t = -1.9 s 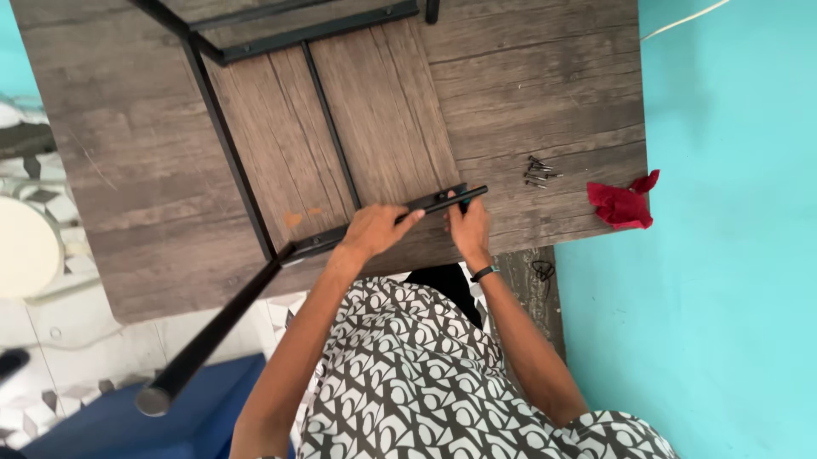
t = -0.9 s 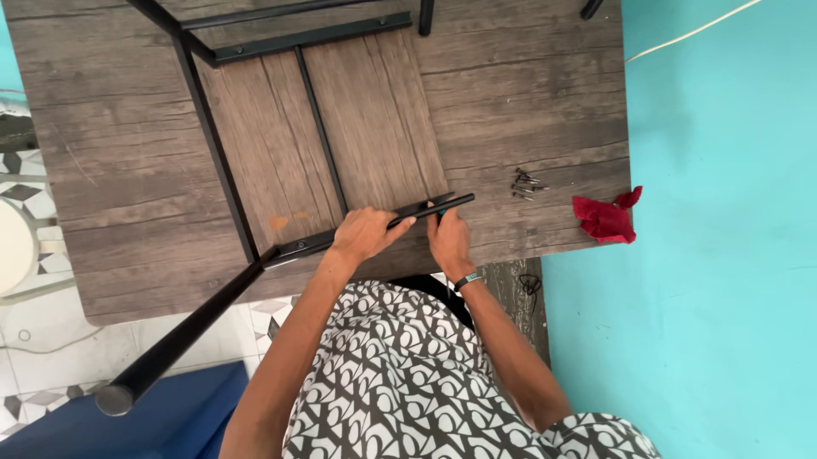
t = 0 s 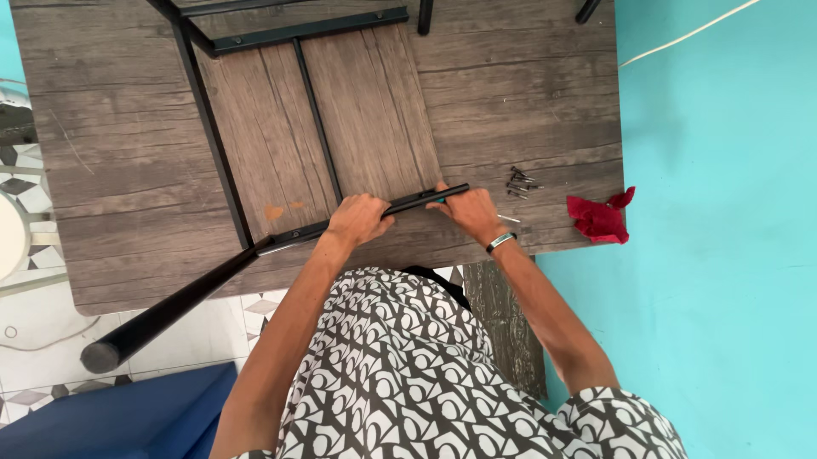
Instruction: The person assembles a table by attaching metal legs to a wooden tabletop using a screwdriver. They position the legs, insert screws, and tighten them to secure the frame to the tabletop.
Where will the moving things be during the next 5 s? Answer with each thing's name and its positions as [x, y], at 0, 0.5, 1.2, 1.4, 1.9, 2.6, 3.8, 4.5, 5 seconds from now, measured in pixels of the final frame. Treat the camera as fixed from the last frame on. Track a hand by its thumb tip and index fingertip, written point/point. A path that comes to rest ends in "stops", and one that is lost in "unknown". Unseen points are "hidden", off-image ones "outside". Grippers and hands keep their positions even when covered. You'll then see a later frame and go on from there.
black and teal T-handle hex screwdriver: [444, 201] [442, 192] [444, 188] [444, 187] [441, 186] [419, 189] [417, 201] [424, 212] [427, 209]
right hand: [428, 205]/[444, 190] [429, 193]/[450, 187] [426, 191]/[442, 175] [426, 194]/[446, 169] [424, 195]/[440, 167] [422, 199]/[419, 183] [414, 204]/[431, 192] [416, 209]/[425, 193] [418, 208]/[428, 186]

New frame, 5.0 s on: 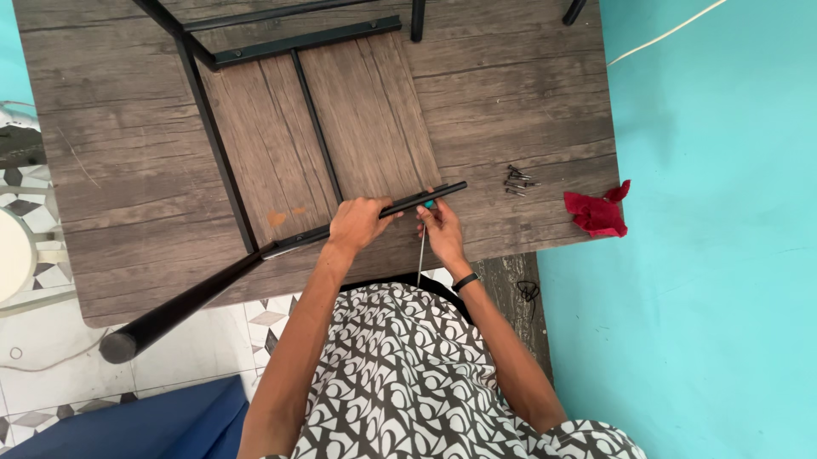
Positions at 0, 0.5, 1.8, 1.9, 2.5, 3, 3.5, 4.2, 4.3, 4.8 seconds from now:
black and teal T-handle hex screwdriver: [428, 210] [442, 205] [509, 194] [521, 199] [484, 217] [482, 218] [476, 214] [443, 206] [442, 204] [450, 204]
left hand: [401, 214]/[391, 209] [403, 217]/[390, 210] [404, 215]/[385, 211] [404, 214]/[385, 208] [405, 213]/[387, 208] [406, 214]/[387, 207] [405, 214]/[386, 208] [421, 205]/[433, 186] [428, 198]/[440, 186] [434, 199]/[441, 192]
right hand: [419, 209]/[428, 188] [435, 207]/[433, 193] [510, 209]/[516, 196] [516, 211]/[528, 203] [482, 224]/[490, 212] [478, 222]/[486, 212] [472, 221]/[480, 209] [459, 212]/[436, 196] [456, 208]/[429, 187] [444, 209]/[468, 188]

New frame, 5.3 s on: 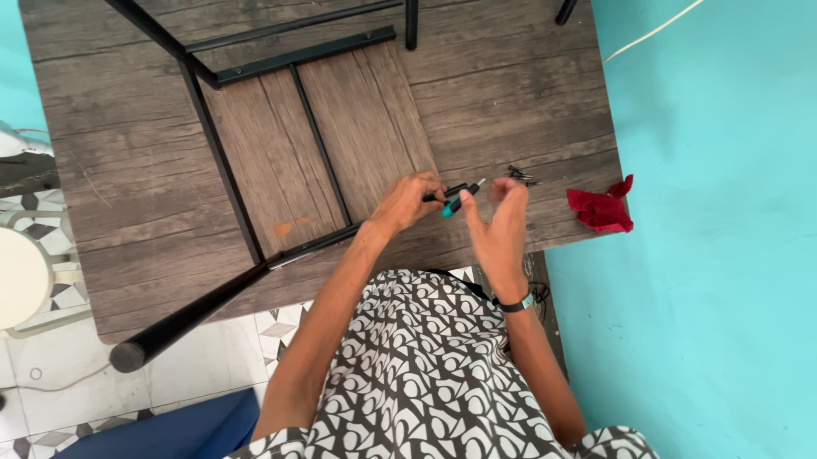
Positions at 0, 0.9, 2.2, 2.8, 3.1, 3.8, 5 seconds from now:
right hand: [462, 196]/[491, 180] [452, 213]/[468, 189] [452, 207]/[472, 187] [451, 209]/[490, 183] [444, 203]/[467, 197] [454, 214]/[448, 199] [444, 213]/[467, 198]

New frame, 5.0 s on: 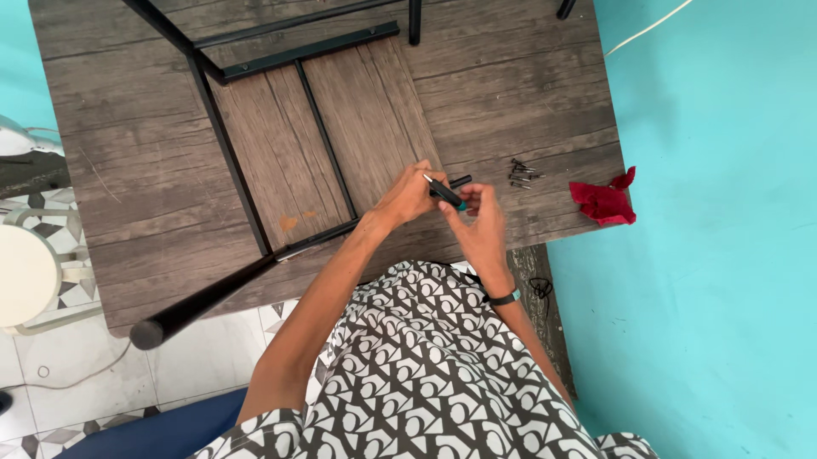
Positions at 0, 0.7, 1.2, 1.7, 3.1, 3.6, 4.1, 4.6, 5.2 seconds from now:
black and teal T-handle hex screwdriver: [447, 195] [447, 199] [459, 197] [467, 194] [470, 203] [466, 191] [485, 191] [513, 213] [516, 213]
left hand: [447, 206]/[444, 194] [438, 202]/[449, 189] [436, 217]/[436, 182] [415, 171]/[422, 181] [419, 200]/[429, 194] [421, 197]/[430, 191] [425, 193]/[429, 193] [419, 199]/[438, 195] [414, 203]/[433, 193]
right hand: [444, 206]/[466, 191] [452, 196]/[468, 194] [461, 203]/[458, 188] [474, 201]/[468, 184] [438, 215]/[468, 186] [461, 199]/[465, 186] [472, 183]/[482, 189] [514, 197]/[511, 210] [517, 201]/[515, 216]

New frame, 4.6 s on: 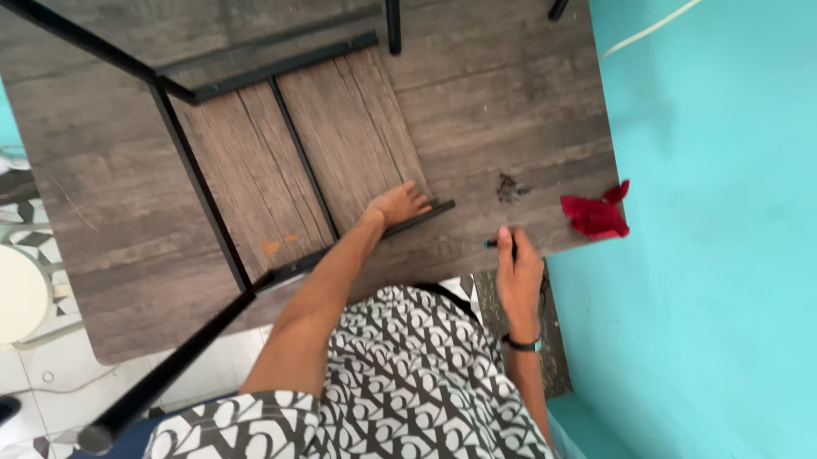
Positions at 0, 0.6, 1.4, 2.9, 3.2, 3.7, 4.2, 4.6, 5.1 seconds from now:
black and teal T-handle hex screwdriver: [503, 244] [506, 242] [504, 248] [488, 242] [485, 245] [476, 238] [456, 231] stops
left hand: [410, 209]/[429, 203] [404, 215]/[423, 205] [408, 209]/[423, 204] [404, 210]/[426, 202] [401, 207]/[426, 198] [398, 180]/[404, 180] [384, 196]/[384, 200] [389, 204]/[381, 209] [389, 203]/[383, 210]
right hand: [504, 228]/[501, 238] [507, 231]/[505, 244] [507, 234]/[506, 245] [488, 227]/[489, 238] [485, 229]/[486, 241] [474, 232]/[477, 237] [448, 225]/[457, 233] stops

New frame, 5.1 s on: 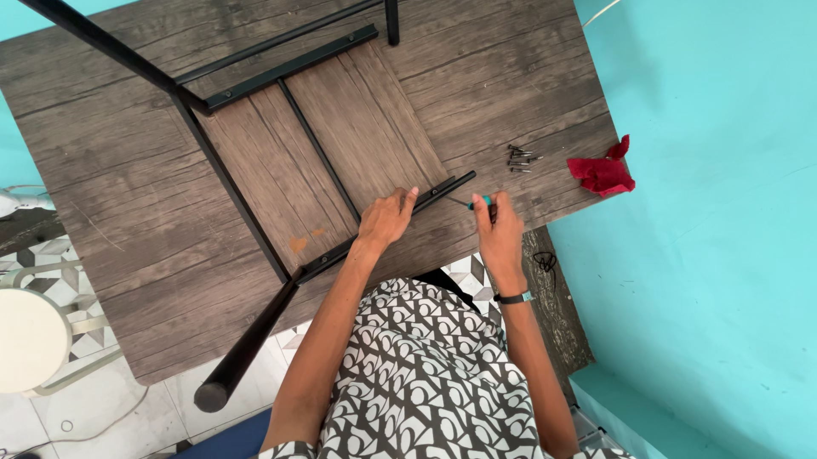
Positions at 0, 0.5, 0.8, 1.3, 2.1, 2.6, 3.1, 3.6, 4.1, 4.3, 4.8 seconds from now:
black and teal T-handle hex screwdriver: [485, 204] [484, 191] [471, 190] [486, 190] [472, 191] [463, 195] [460, 195] [467, 184] [464, 192] [475, 190] [479, 180]
left hand: [414, 189]/[406, 200] [415, 190]/[406, 201] [415, 192]/[406, 201] [415, 192]/[406, 199] [414, 191]/[405, 199] [416, 191]/[410, 195] [450, 197]/[459, 188] [453, 202]/[456, 190] [461, 201]/[459, 192] stops
right hand: [476, 197]/[487, 208] [478, 181]/[489, 192] [462, 182]/[475, 189] [478, 180]/[488, 192] [464, 192]/[487, 185] [462, 198]/[463, 192] [469, 202]/[457, 186] [459, 203]/[472, 180] [478, 188]/[478, 167] [474, 199]/[485, 177] [472, 192]/[491, 170]

